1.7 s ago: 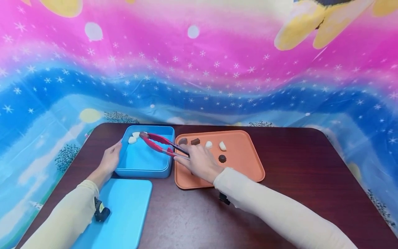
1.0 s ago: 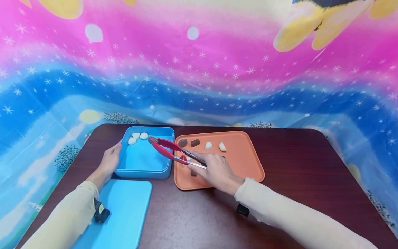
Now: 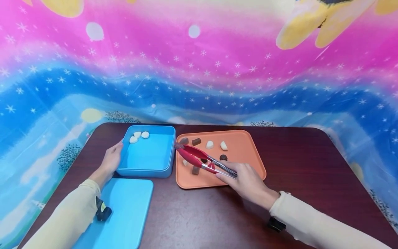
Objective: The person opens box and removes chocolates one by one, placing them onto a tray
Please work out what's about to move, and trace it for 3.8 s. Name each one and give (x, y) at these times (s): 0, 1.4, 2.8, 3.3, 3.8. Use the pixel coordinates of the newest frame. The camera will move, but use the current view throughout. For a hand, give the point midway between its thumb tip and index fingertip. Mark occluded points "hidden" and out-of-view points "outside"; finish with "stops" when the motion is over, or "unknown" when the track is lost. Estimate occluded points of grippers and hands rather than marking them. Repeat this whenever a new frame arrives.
red kitchen tongs: (204, 160) (248, 156) (256, 150) (245, 153) (232, 152)
brown oval chocolate: (179, 146) (223, 139) (233, 145) stops
right hand: (220, 168) (262, 164) (269, 158) (259, 158) (245, 158)

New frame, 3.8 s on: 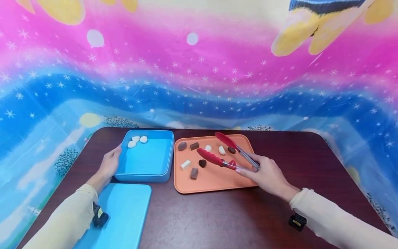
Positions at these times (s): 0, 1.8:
red kitchen tongs: (229, 156) (172, 155)
right hand: (243, 162) (183, 160)

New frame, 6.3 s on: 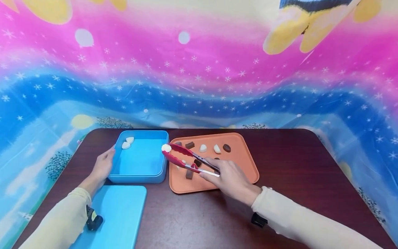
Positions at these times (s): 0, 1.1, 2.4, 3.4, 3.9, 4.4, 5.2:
red kitchen tongs: (191, 161) (220, 171) (232, 180) (223, 174) (202, 170) (186, 163) (171, 157)
round white chocolate: (166, 148) (195, 156) (206, 167) stops
right hand: (203, 166) (233, 176) (242, 186) (233, 180) (214, 173) (198, 170) (182, 164)

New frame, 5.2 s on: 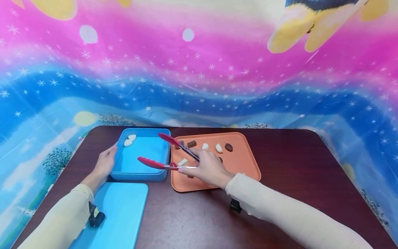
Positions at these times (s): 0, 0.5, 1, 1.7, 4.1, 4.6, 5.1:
red kitchen tongs: (173, 155) (163, 153) (155, 151) (148, 150) (142, 150) (146, 151) (152, 156)
right hand: (184, 162) (172, 158) (163, 154) (157, 157) (152, 156) (156, 157) (162, 162)

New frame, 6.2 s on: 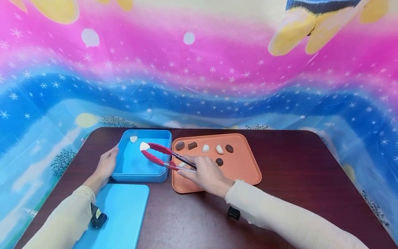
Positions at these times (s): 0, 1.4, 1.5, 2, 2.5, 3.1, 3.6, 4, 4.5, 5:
red kitchen tongs: (170, 158) (206, 166) (209, 167) (219, 167) (231, 169) (248, 166) (256, 172) (258, 173) (258, 171) (244, 163)
triangular white chocolate: (144, 146) (179, 151) (181, 152) (191, 151) (203, 151) (221, 149) (230, 156) stops
right hand: (180, 164) (218, 171) (220, 172) (229, 173) (242, 175) (260, 173) (266, 178) (268, 181) (268, 177) (256, 168)

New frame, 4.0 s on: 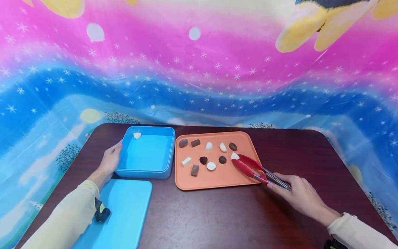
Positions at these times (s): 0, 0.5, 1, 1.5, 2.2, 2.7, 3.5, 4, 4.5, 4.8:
red kitchen tongs: (262, 172) (262, 170) (248, 161) (232, 157) (202, 155) (178, 154) (158, 152) (150, 148) (148, 142) (147, 142)
right hand: (272, 180) (272, 177) (260, 167) (242, 163) (212, 162) (189, 164) (168, 159) (162, 159) (158, 152) (157, 153)

